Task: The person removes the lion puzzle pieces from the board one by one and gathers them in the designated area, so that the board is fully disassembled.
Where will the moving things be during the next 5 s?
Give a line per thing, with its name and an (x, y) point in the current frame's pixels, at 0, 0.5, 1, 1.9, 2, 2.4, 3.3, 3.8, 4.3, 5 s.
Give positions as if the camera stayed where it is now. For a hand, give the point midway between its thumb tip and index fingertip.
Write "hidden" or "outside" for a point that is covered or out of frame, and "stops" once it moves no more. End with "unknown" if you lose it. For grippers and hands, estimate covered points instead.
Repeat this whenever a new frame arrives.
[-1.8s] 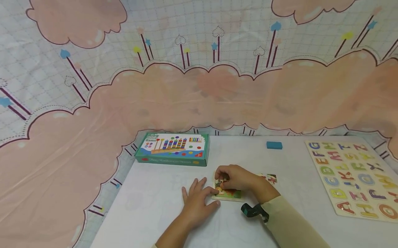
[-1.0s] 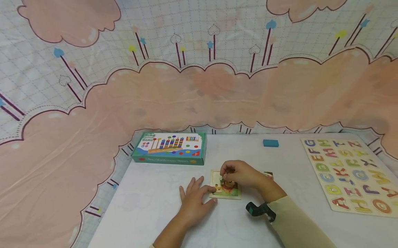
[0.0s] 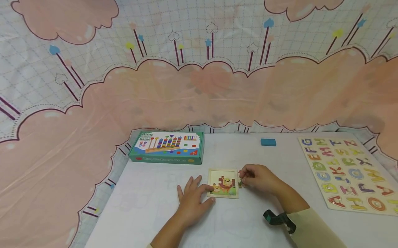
left hand: (210, 195) (209, 195) (210, 195) (214, 195) (215, 195) (217, 195) stops
right hand: (237, 179) (238, 181) (238, 181) (228, 178) (226, 178) (218, 181) (219, 183) (219, 182) (218, 180) (218, 176)

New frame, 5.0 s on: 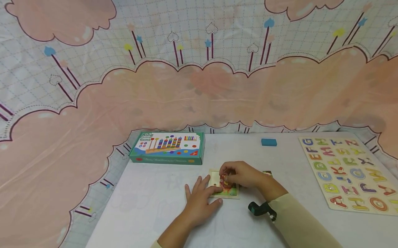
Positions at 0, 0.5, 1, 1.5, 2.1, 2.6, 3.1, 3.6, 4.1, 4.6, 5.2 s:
red lion-mane puzzle piece: (225, 181) (231, 182) (242, 183) (251, 184) (255, 186) stops
right hand: (219, 177) (226, 178) (236, 179) (246, 180) (249, 182) (248, 181) (250, 175) (242, 175) (229, 179) (225, 183) (226, 184)

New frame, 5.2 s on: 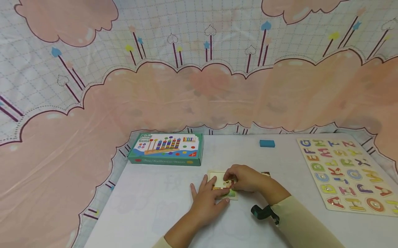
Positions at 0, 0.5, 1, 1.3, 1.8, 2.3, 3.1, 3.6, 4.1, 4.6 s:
yellow and brown lion-face puzzle piece: (229, 184) (229, 183) (229, 182) (232, 183) (240, 183) (252, 183) (268, 187) (270, 188) stops
left hand: (226, 195) (225, 195) (225, 195) (225, 195) (225, 195) (225, 195) (224, 195) (224, 195) (225, 196) (218, 198)
right hand: (224, 184) (224, 183) (224, 180) (227, 181) (236, 179) (246, 179) (261, 183) (263, 185) (263, 184) (253, 183)

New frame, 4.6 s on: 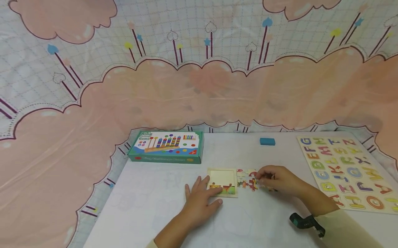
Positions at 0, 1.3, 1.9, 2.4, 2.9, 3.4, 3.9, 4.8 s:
left hand: (218, 196) (203, 197) (201, 193) (201, 192) (202, 189) stops
right hand: (253, 180) (209, 187) stops

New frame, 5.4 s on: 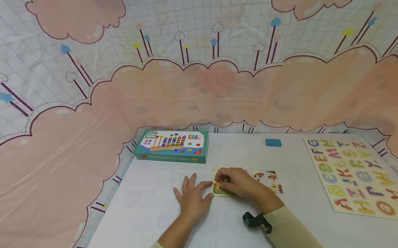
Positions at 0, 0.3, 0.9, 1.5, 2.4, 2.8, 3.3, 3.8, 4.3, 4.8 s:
yellow and green corner puzzle piece: (218, 187) (225, 187) (237, 188) (248, 191) (248, 195) stops
left hand: (207, 189) (207, 188) (207, 188) (207, 189) (207, 189) (207, 188) (207, 188) (209, 188) (215, 186) (216, 185)
right hand: (214, 183) (220, 181) (233, 182) (242, 186) (243, 190) (243, 190) (243, 188) (238, 186) (227, 182) (223, 183)

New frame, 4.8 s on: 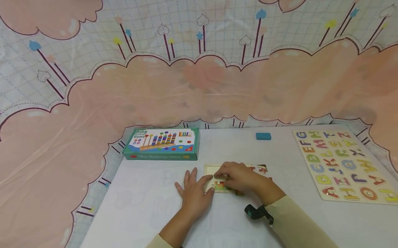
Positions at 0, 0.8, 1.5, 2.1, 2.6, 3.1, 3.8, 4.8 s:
orange and green puzzle piece: (220, 185) (220, 186) (220, 186) (220, 185) (219, 185) (219, 185) (219, 184) (232, 183)
right hand: (215, 180) (215, 183) (215, 184) (215, 185) (215, 185) (213, 184) (213, 180) (230, 178)

